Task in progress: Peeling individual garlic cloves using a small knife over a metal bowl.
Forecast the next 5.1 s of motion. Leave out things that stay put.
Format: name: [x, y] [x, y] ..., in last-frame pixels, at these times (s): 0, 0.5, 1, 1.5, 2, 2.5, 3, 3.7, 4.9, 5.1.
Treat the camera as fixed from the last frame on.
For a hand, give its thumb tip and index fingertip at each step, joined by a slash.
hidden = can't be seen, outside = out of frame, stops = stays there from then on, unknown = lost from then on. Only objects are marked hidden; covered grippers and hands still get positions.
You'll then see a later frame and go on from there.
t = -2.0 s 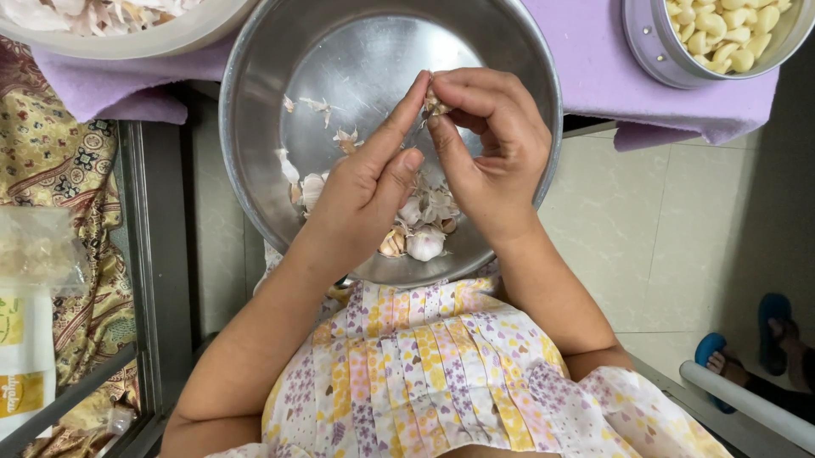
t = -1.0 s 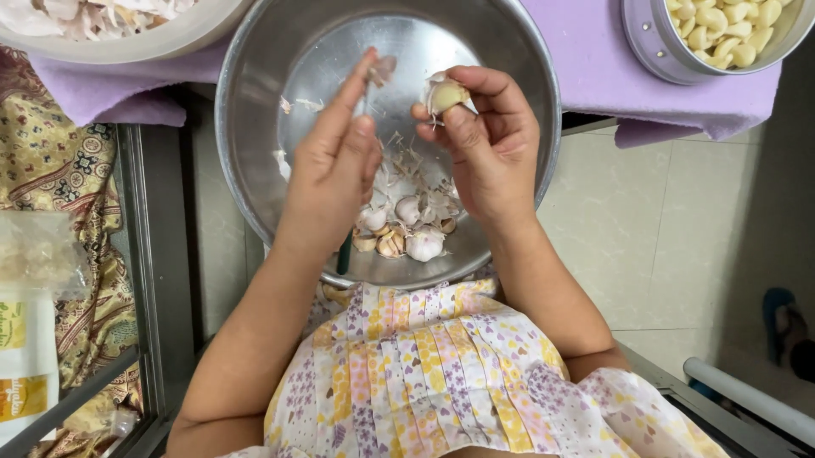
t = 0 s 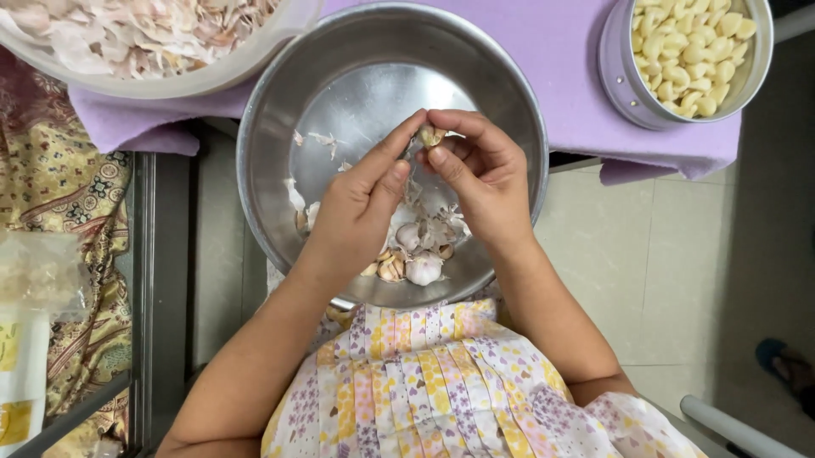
small green-handled knife: [407, 153] [385, 136] [396, 147] [398, 160] [409, 163] [381, 142] [398, 169] [410, 165] [367, 130] [386, 145]
left hand: [405, 165]/[421, 115] [390, 147]/[400, 92] [388, 158]/[406, 109] [401, 180]/[409, 114] [405, 178]/[419, 123] [385, 150]/[395, 103] [397, 184]/[403, 122] [406, 175]/[417, 123] [369, 142]/[373, 95] [386, 158]/[389, 107]
right hand: [433, 155]/[434, 119] [450, 150]/[445, 124] [457, 125]/[429, 106] [436, 140]/[432, 106] [443, 142]/[441, 113] [433, 149]/[429, 111] [430, 149]/[428, 110] [431, 149]/[436, 113] [442, 145]/[435, 115] [444, 140]/[436, 112]

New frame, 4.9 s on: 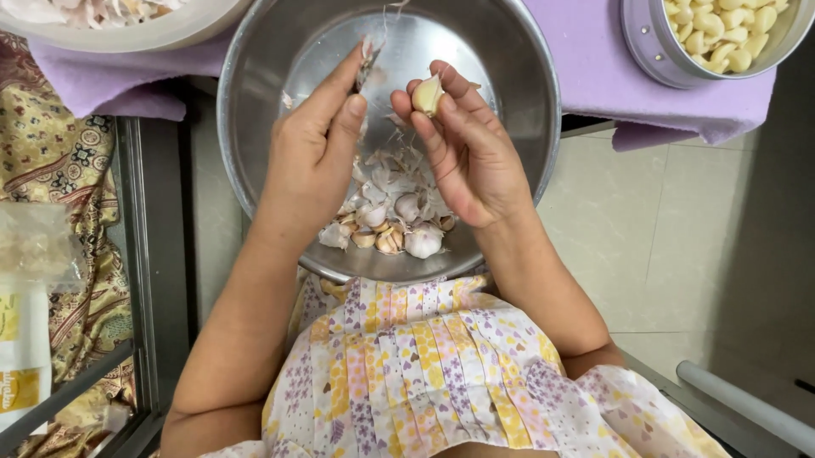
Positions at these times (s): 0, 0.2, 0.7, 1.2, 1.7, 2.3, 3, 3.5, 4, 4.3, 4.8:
small green-handled knife: [358, 87] [379, 103] [399, 130] [404, 115] [385, 105] [396, 132] [398, 117] [404, 123] [384, 110] [367, 98] [397, 136]
garlic clove: [427, 95] [430, 89] [428, 94] [425, 102] [421, 110] [426, 118] [428, 101] [438, 94] [440, 115] [435, 112] [429, 107]
left hand: [360, 101]/[365, 46] [379, 118]/[381, 59] [402, 143]/[408, 79] [394, 125]/[411, 77] [382, 110]/[395, 57] [397, 147]/[414, 97] [400, 133]/[409, 85] [405, 133]/[423, 90] [390, 126]/[402, 73] [372, 111]/[373, 55] [406, 151]/[413, 83]
right hand: [443, 105]/[435, 70] [445, 99]/[436, 67] [435, 105]/[432, 70] [431, 108]/[432, 85] [424, 121]/[422, 88] [414, 130]/[443, 120] [442, 104]/[441, 89] [444, 98]/[449, 68] [439, 127]/[448, 82] [438, 125]/[440, 83] [422, 129]/[439, 90]

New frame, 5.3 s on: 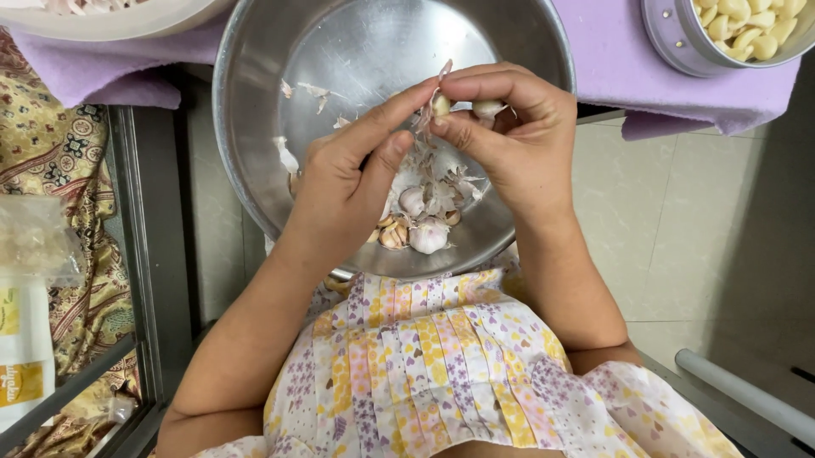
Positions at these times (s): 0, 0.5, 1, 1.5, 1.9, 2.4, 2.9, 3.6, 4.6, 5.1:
small green-handled knife: [413, 125] [403, 129] [398, 124] [386, 206] [368, 156] [378, 170] [389, 117] [393, 130] [400, 119] [345, 70]
garlic clove: [439, 104] [439, 97] [436, 93] [460, 75] hidden hidden hidden hidden hidden hidden
garlic clove: [488, 108] [485, 107] [482, 108] [533, 78] [564, 60] [607, 34] [454, 82] [441, 88] [438, 94] [423, 118]
left hand: [407, 134]/[430, 84] [410, 149]/[422, 79] [404, 132]/[420, 79] [405, 159]/[422, 99] [376, 118]/[382, 59] [394, 100]/[385, 77] [393, 130]/[401, 77] [407, 146]/[412, 83] [400, 129]/[422, 83] [354, 86]/[360, 33]
right hand: [432, 119]/[452, 91] [437, 105]/[443, 81] [432, 104]/[440, 81] [467, 86]/[469, 58] outside/[673, 0] [589, 57]/[597, 14] [466, 89]/[451, 47] [453, 103]/[451, 56] [445, 100]/[447, 66] [434, 118]/[427, 82]

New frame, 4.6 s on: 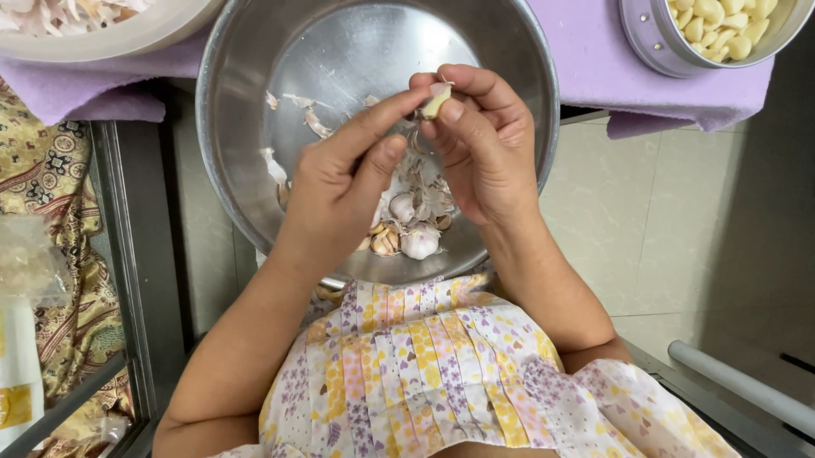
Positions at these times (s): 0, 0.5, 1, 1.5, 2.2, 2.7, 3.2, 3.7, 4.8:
small green-handled knife: [400, 129] [344, 81] [392, 113] [394, 96] [322, 119] [390, 108] [386, 103] [401, 111] [361, 187]
garlic clove: [436, 102] [421, 125] [420, 90] [423, 84] [436, 75] [424, 87] [424, 92] [431, 84] hidden
left hand: [400, 138]/[421, 92] [354, 97]/[359, 45] [398, 126]/[406, 57] [392, 112]/[407, 55] [336, 85]/[330, 17] [396, 125]/[409, 53] [385, 116]/[400, 62] [399, 127]/[414, 64] [368, 131]/[354, 80]
right hand: [443, 107]/[443, 74] [432, 125]/[424, 90] [432, 104]/[426, 66] [430, 95]/[432, 54] [449, 84]/[434, 53] [439, 85]/[425, 68] [437, 86]/[419, 70] [437, 92]/[433, 60] outside

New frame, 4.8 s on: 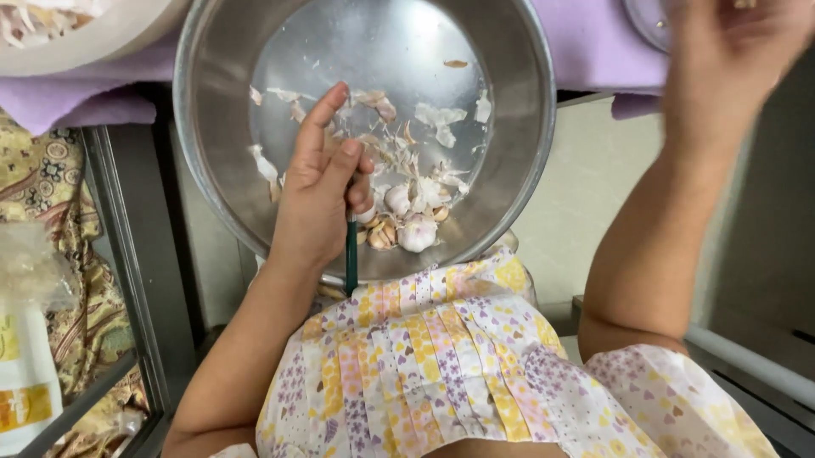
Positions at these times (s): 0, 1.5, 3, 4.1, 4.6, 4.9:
small green-handled knife: [352, 197] [358, 136] [387, 133] [370, 124] [381, 118] [380, 103]
garlic clove: hidden [413, 111] [403, 85] [406, 70] [408, 72] [411, 64]
left hand: [354, 142]/[340, 91] [357, 162]/[362, 106] [375, 157]/[389, 109] [372, 139]/[364, 63] [374, 134]/[384, 77] [374, 121]/[385, 66]
right hand: outside [426, 116]/[408, 91] [422, 104]/[418, 104] [415, 95]/[408, 45] [412, 98]/[404, 52] [412, 87]/[405, 51]

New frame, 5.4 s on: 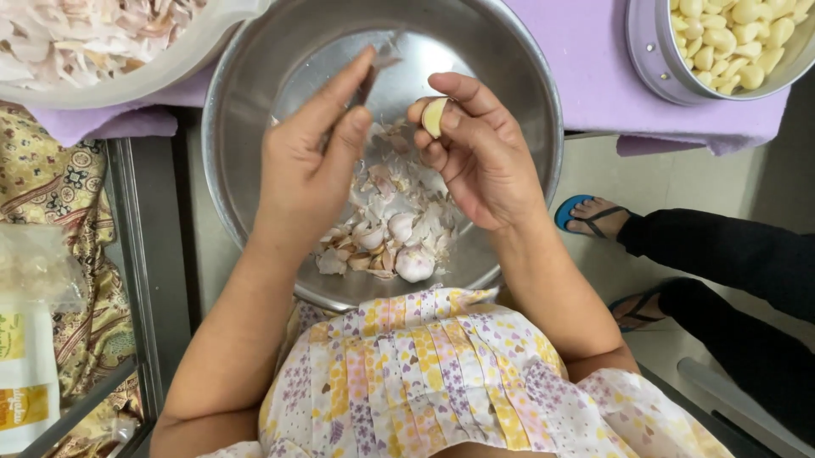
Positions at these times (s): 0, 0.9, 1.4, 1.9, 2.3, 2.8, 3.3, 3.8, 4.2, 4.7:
small green-handled knife: [360, 97] [430, 126] [417, 114] [389, 107] [403, 124] [415, 137] [414, 141] [389, 108] [377, 118] [377, 119]
garlic clove: [434, 117] [448, 94] [443, 97] [437, 108] [443, 108] [442, 105] [445, 123] [439, 109] [455, 99] [465, 90]
left hand: [369, 116]/[367, 57] [424, 145]/[432, 81] [415, 135]/[426, 79] [390, 121]/[402, 62] [403, 145]/[400, 67] [411, 163]/[427, 105] [409, 161]/[422, 108] [389, 133]/[392, 75] [376, 140]/[373, 78] [380, 141]/[379, 90]
right hand: [443, 117]/[434, 87] [458, 112]/[458, 81] [453, 103]/[457, 84] [445, 116]/[441, 85] [446, 113]/[448, 95] [446, 118]/[446, 92] [445, 126]/[459, 89] [444, 120]/[444, 91] [460, 113]/[466, 77] [480, 106]/[478, 60]

